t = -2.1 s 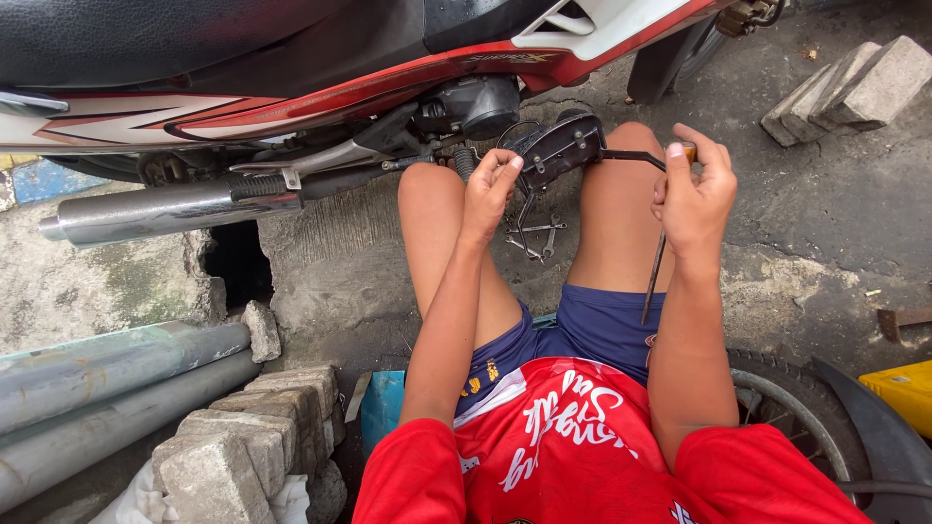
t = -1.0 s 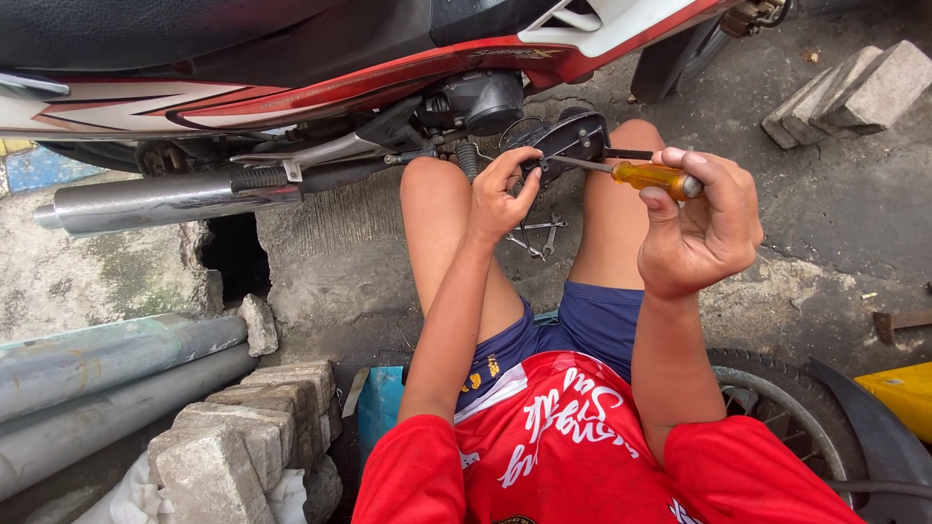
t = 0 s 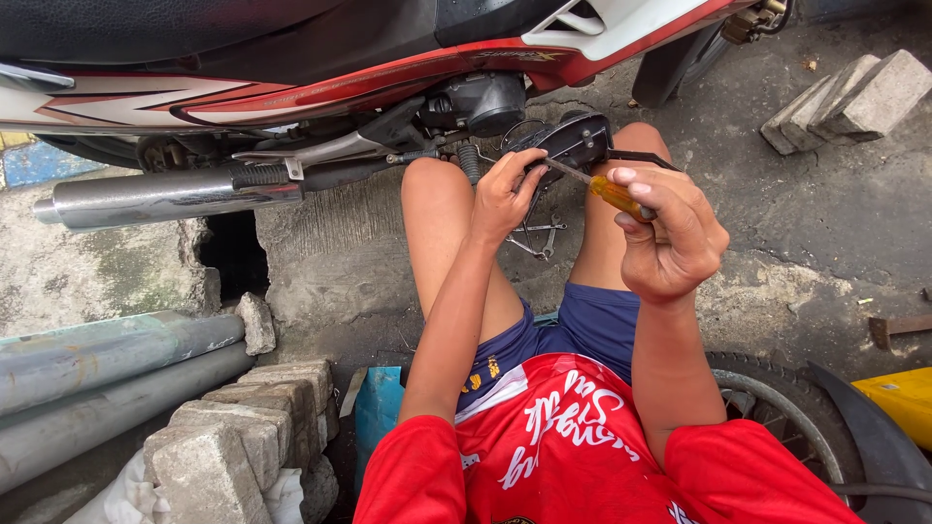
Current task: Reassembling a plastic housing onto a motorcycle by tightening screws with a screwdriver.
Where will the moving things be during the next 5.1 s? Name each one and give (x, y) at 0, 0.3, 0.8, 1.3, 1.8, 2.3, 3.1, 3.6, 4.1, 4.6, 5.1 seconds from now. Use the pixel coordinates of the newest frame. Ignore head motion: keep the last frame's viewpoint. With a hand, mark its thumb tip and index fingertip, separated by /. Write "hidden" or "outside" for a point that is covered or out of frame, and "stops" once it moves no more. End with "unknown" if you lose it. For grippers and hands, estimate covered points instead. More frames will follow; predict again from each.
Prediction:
screwdriver with amber handle: (599, 185) (598, 184) (591, 185) (593, 183) (599, 178) (606, 176) (609, 175) (614, 174) (616, 173) (606, 177) (607, 178)
right hand: (616, 214)/(629, 189) (618, 216)/(629, 191) (606, 225)/(624, 176) (605, 211)/(653, 176) (620, 204)/(663, 180) (630, 201)/(665, 174) (637, 200)/(671, 173) (642, 197)/(678, 169) (642, 194)/(681, 164) (623, 206)/(667, 171) (620, 201)/(651, 174)

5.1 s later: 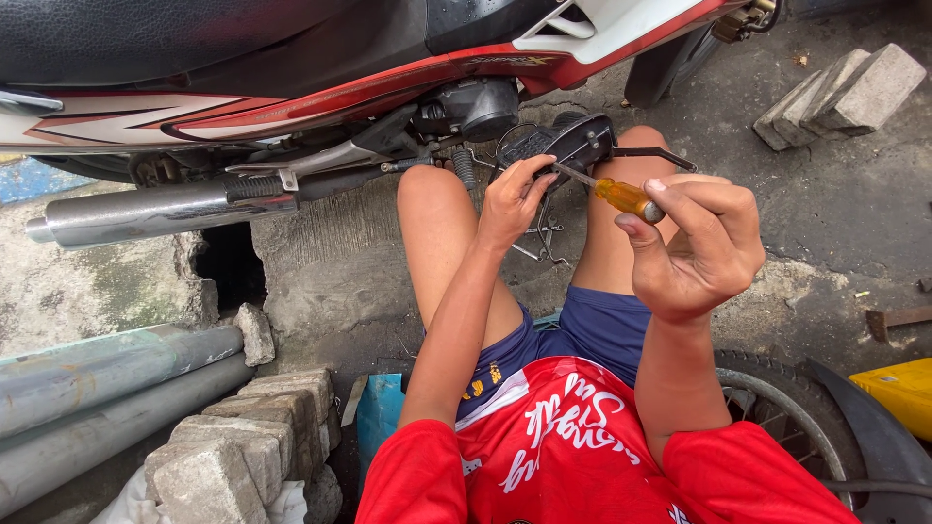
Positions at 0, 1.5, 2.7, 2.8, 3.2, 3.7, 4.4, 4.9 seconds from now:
right hand: (619, 211)/(648, 183) (628, 205)/(644, 183) (640, 197)/(668, 178) (642, 200)/(675, 177) (624, 207)/(644, 186) (652, 196)/(652, 182) (643, 199)/(668, 173) (650, 200)/(660, 186)

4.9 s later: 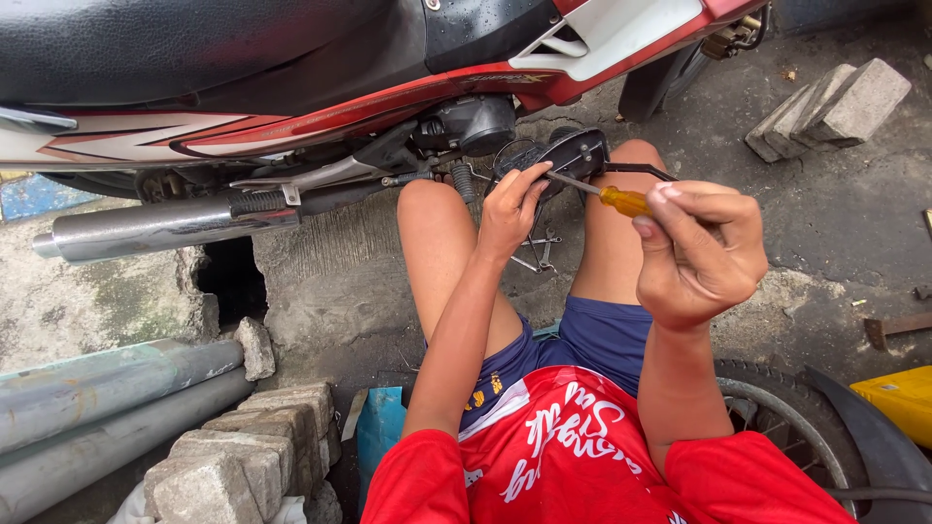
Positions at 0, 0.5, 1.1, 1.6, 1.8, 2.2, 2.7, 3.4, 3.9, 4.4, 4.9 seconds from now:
screwdriver with amber handle: (607, 195) (617, 193) (624, 175) (625, 174) (612, 180) (616, 189) stops
right hand: (644, 210)/(653, 197) (656, 205)/(679, 186) (658, 192)/(679, 173) (659, 178)/(688, 161) (649, 185)/(673, 164) (615, 208)/(651, 186) (623, 210)/(640, 199) (632, 209)/(648, 198) (639, 203)/(668, 186) (630, 206)/(670, 186) (641, 204)/(661, 187)

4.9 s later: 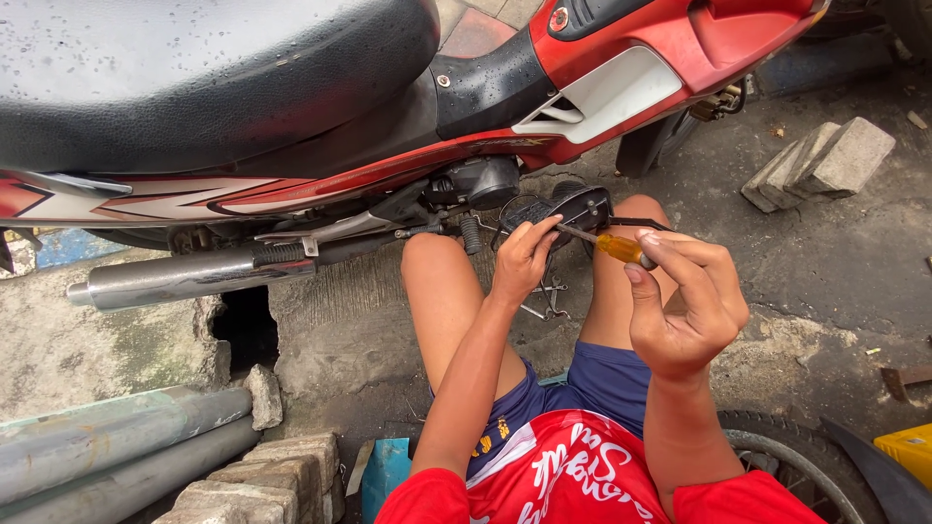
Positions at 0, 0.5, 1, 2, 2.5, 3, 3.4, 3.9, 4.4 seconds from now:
right hand: (628, 257)/(645, 242) (632, 263)/(652, 246) (626, 265)/(641, 251) (680, 240)/(689, 236) (598, 233)/(649, 244) (612, 251)/(611, 218) (622, 242)/(651, 214) (625, 247)/(656, 221) (642, 241)/(670, 223)

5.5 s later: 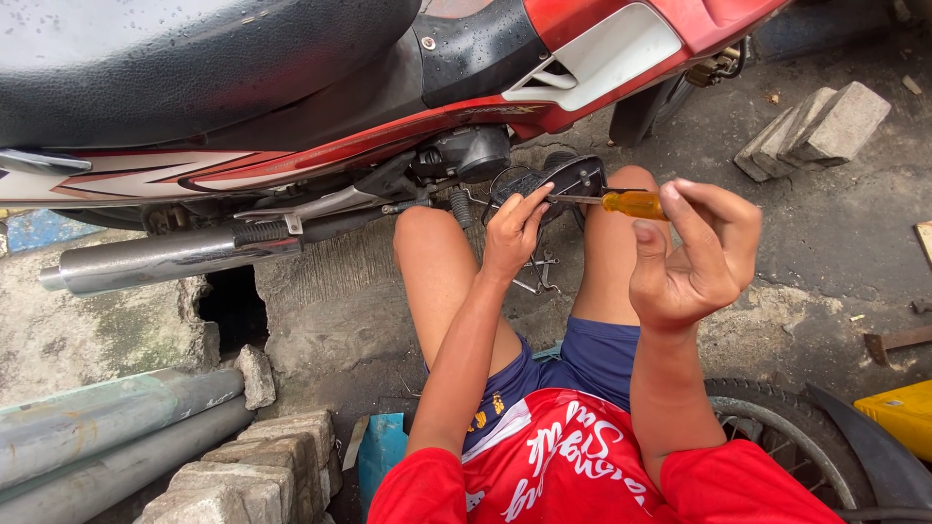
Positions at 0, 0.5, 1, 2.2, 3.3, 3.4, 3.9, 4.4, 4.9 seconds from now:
right hand: (641, 217)/(668, 189) (647, 223)/(664, 198) (646, 221)/(649, 205) (638, 219)/(647, 205) (638, 231)/(651, 207) (642, 220)/(652, 209) (636, 225)/(649, 215) (630, 225)/(649, 204) (630, 230)/(660, 199)

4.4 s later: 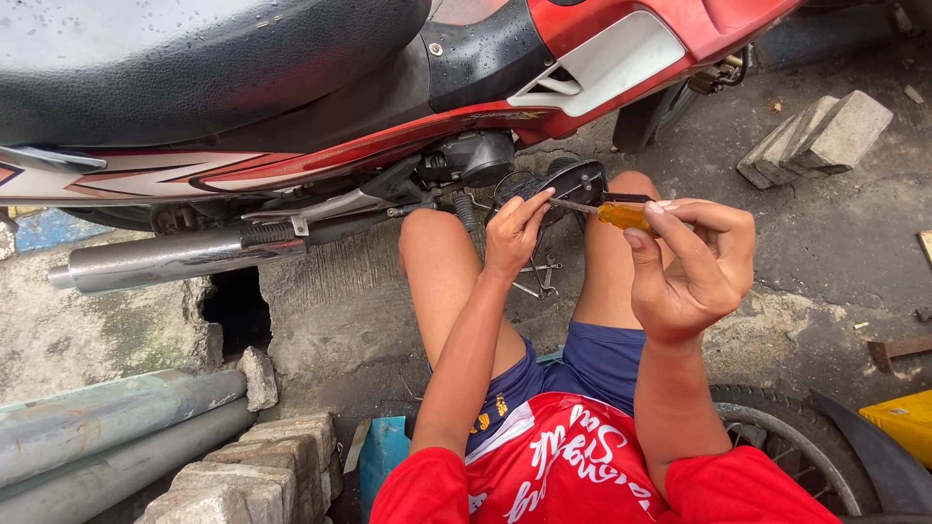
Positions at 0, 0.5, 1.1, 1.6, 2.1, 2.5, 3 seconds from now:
screwdriver with amber handle: (606, 213) (606, 210) (607, 211) (610, 210) (609, 210) (715, 243) (682, 217)
right hand: (634, 225)/(653, 205) (635, 229)/(664, 200) (632, 236)/(660, 205) (652, 224)/(661, 204) (649, 227)/(662, 204) (795, 206)/(801, 178) (660, 216)/(665, 210)

